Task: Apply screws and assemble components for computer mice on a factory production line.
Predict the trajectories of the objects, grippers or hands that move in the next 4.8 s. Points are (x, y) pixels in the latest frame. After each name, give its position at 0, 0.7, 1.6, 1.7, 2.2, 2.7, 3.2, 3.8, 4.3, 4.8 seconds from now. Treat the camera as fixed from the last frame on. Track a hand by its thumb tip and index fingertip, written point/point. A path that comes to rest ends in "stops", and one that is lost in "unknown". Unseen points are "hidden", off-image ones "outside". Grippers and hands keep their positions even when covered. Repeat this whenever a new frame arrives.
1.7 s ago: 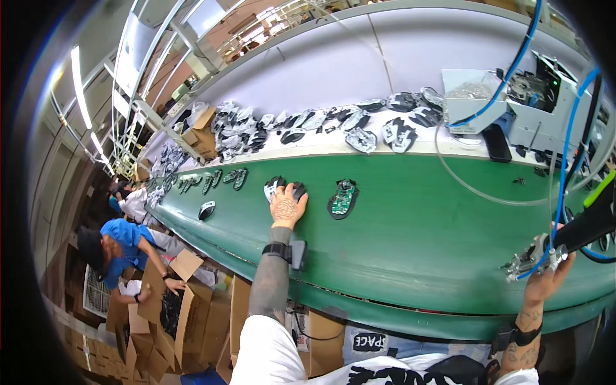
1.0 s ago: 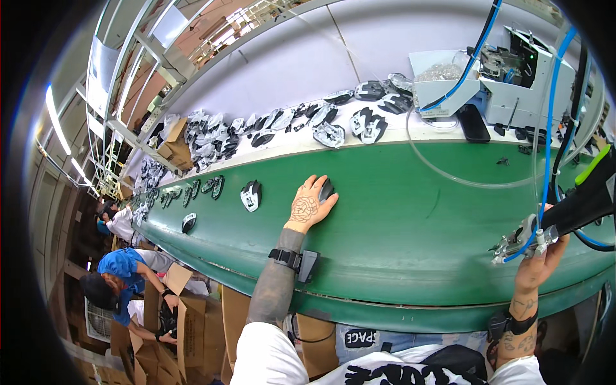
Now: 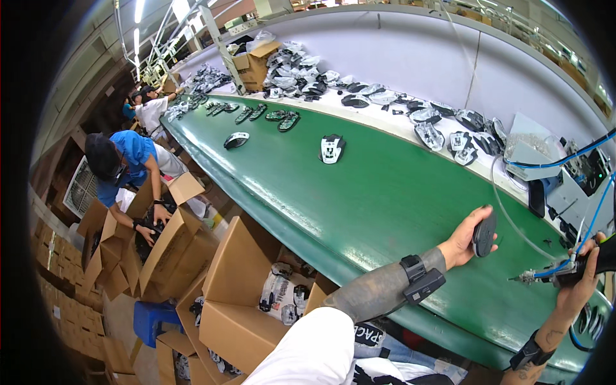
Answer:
black pneumatic screwdriver: (582, 267) (596, 248) (601, 250) (600, 252) (593, 243) (595, 249) (593, 246) (592, 259) (585, 252) (588, 262)
black mouse base with circuit board: (486, 234) (479, 258) (472, 254) (470, 248) (473, 252) (469, 240) (473, 248) (463, 226) stops
left hand: (491, 212)/(493, 208) (491, 235)/(501, 229) (489, 232)/(496, 228) (486, 229)/(491, 222) (485, 232)/(495, 223) (483, 221)/(491, 213) (487, 225)/(501, 222) (474, 206)/(479, 203) (473, 210)/(481, 196) (472, 211)/(477, 206)
right hand: (595, 252)/(597, 234) (604, 233)/(609, 221) (608, 232)/(612, 220) (610, 234)/(614, 222) (599, 223)/(605, 212) (604, 232)/(609, 220) (601, 228)/(607, 217) (612, 249)/(613, 223) (593, 236)/(593, 214) (608, 251)/(609, 223)

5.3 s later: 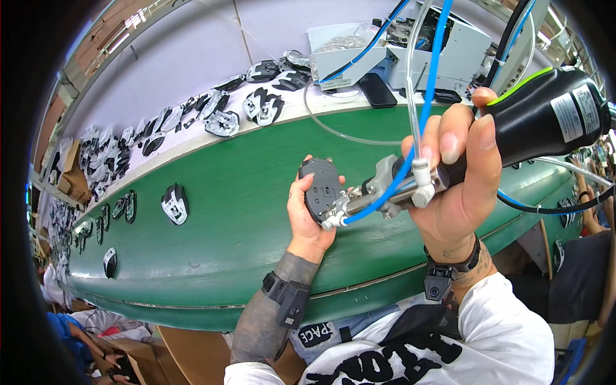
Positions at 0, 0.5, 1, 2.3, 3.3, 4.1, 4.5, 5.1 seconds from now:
black pneumatic screwdriver: (472, 154) (470, 138) (501, 149) (504, 162) (494, 163) (495, 123) (487, 127) (482, 129)
black and white mouse top shell: hidden (317, 176) (341, 186) stops
black mouse base with circuit board: (321, 191) hidden hidden hidden hidden (307, 190) hidden hidden
black and white mouse top shell: (174, 204) (174, 204) (174, 204) (142, 197) (177, 220) hidden hidden hidden
black mouse base with circuit board: (130, 206) (130, 206) (130, 206) hidden hidden (308, 198) (338, 207) (347, 210)
left hand: (308, 176)/(313, 156) (332, 186)/(315, 157) (284, 173)/(263, 158) (155, 203)/(138, 193) (206, 212)/(185, 197) (291, 175)/(300, 156) (312, 190)/(337, 175) (314, 193)/(341, 176)
right hand: (495, 127)/(467, 85) (492, 109)/(474, 81) (486, 160)/(511, 146) (508, 174)/(510, 146) (520, 134)/(503, 103) (513, 90)/(497, 84) (501, 93)/(491, 99) (499, 95)/(484, 100)

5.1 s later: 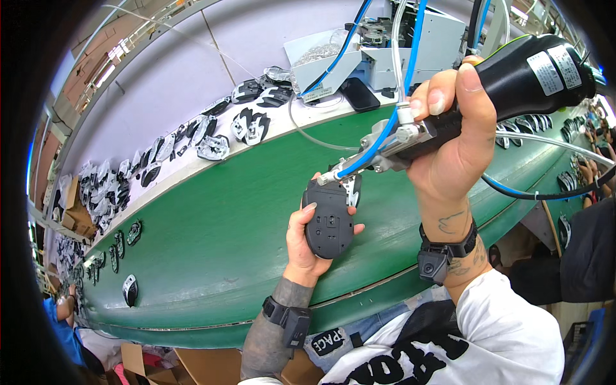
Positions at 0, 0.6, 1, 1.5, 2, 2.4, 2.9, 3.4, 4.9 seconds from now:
black pneumatic screwdriver: (457, 116) (445, 111) (445, 110) (444, 133) (448, 117) (445, 119) (441, 149) (425, 163) (445, 123)
black mouse base with circuit board: (327, 218) (309, 213) (315, 214) (279, 205) (303, 210) (307, 213) (280, 206) (284, 208) hidden
left hand: (308, 204)/(333, 185) (287, 198)/(298, 175) (291, 201)/(304, 174) (259, 194)/(263, 175) (280, 199)/(295, 169) (286, 200)/(304, 171) (260, 197)/(265, 171) (259, 200)/(265, 171) (313, 206)/(295, 182)
right hand: (469, 76)/(455, 85) (458, 67)/(448, 59) (454, 70)/(443, 61) (466, 89)/(436, 62) (476, 76)/(453, 61) (461, 77)/(440, 66) (479, 97)/(438, 59) (456, 115)/(410, 74) (459, 73)/(438, 50)

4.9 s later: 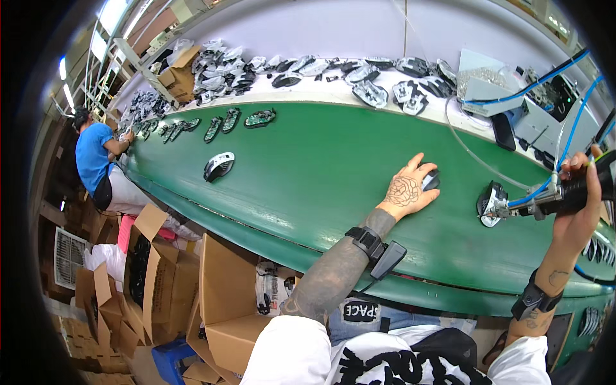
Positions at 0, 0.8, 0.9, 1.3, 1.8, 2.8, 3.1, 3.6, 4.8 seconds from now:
black pneumatic screwdriver: (568, 195) (571, 233) (567, 232) (566, 227) (562, 226) (559, 202) (561, 211) (578, 200) (570, 189)
black and white mouse top shell: (218, 167) (216, 153) (220, 153) (259, 110) (280, 118) (323, 157) (346, 170) hidden hidden
black mouse base with circuit board: (260, 118) (260, 118) (260, 118) (260, 118) (279, 124) (317, 159) (339, 172) (437, 193) (439, 205)
left hand: (436, 193)/(433, 166) (224, 143)/(207, 148) (228, 148)/(207, 152) (254, 126)/(251, 98) (279, 136)/(280, 108) (328, 165)/(326, 139) (340, 176)/(340, 149) (433, 169)/(438, 158) (435, 185)/(445, 168)
right hand: (590, 170)/(585, 147) (592, 228)/(586, 204) (589, 223)/(580, 204) (590, 234)/(575, 207) (586, 234)/(571, 207) (576, 192)/(575, 173) (588, 194)/(587, 170) (601, 180)/(598, 158) (583, 163)/(587, 149)

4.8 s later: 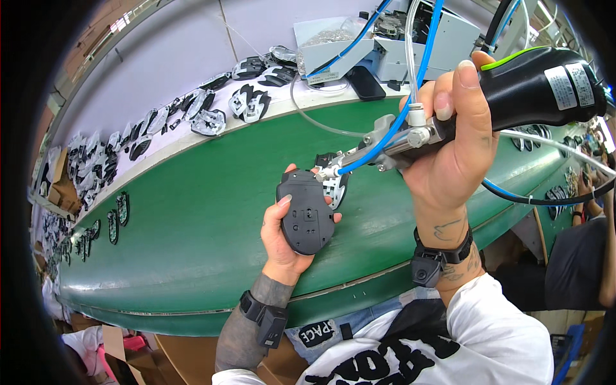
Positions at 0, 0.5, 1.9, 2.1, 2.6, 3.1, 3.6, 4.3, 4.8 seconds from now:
black pneumatic screwdriver: (462, 117) (461, 126) (425, 171) (437, 168) (432, 175) (431, 173) (405, 167) (465, 126) (498, 130)
black and white mouse top shell: hidden hidden hidden hidden hidden hidden (275, 196) (299, 199) (331, 189)
black mouse base with circuit board: (305, 212) (287, 200) (286, 201) (286, 199) (291, 200) (286, 200) (288, 195) hidden hidden
left hand: (285, 197)/(295, 166) (273, 185)/(275, 162) (263, 182)/(273, 162) (265, 181)/(274, 161) (269, 182)/(283, 164) (262, 182)/(275, 162) (284, 181)/(273, 159) (296, 180)/(286, 162) (239, 129)/(231, 121)
right hand: (469, 71)/(468, 48) (499, 78)/(478, 50) (492, 122)/(437, 71) (506, 123)/(452, 62) (508, 125)/(459, 75) (509, 126)/(456, 73) (451, 110)/(404, 82) (491, 104)/(499, 86) (481, 152)/(510, 130)

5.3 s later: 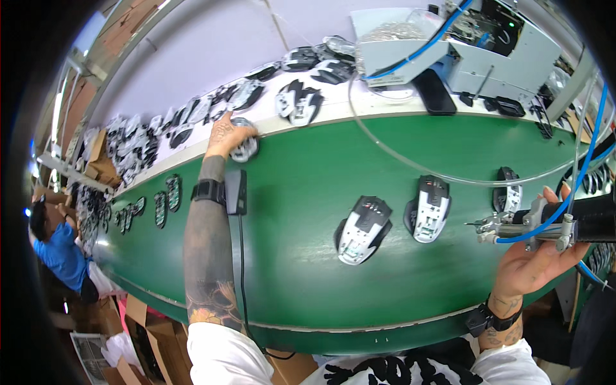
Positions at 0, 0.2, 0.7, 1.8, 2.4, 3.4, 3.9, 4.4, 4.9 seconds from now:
black pneumatic screwdriver: (573, 224) (564, 221) (552, 221) (588, 263) (583, 275) (577, 269) (568, 278) (532, 318) (500, 349)
black and white mouse top shell: (242, 141) (206, 159) (218, 185) (257, 208) hidden hidden hidden hidden hidden
black mouse base with circuit board: (173, 193) (173, 193) (173, 193) (265, 212) (339, 256) (343, 250) (349, 263) (306, 232) (303, 246)
left hand: (245, 132)/(221, 119) (221, 165)/(209, 148) (225, 195)/(207, 173) (255, 204)/(258, 169) (316, 235)/(338, 199) (321, 226)/(339, 204) (330, 236)/(355, 209) (279, 210)/(295, 183) (270, 223)/(288, 193)
right hand: (555, 243)/(587, 214) (550, 242)/(586, 214) (544, 246)/(572, 212) (600, 278)/(594, 176) (610, 245)/outside unknown

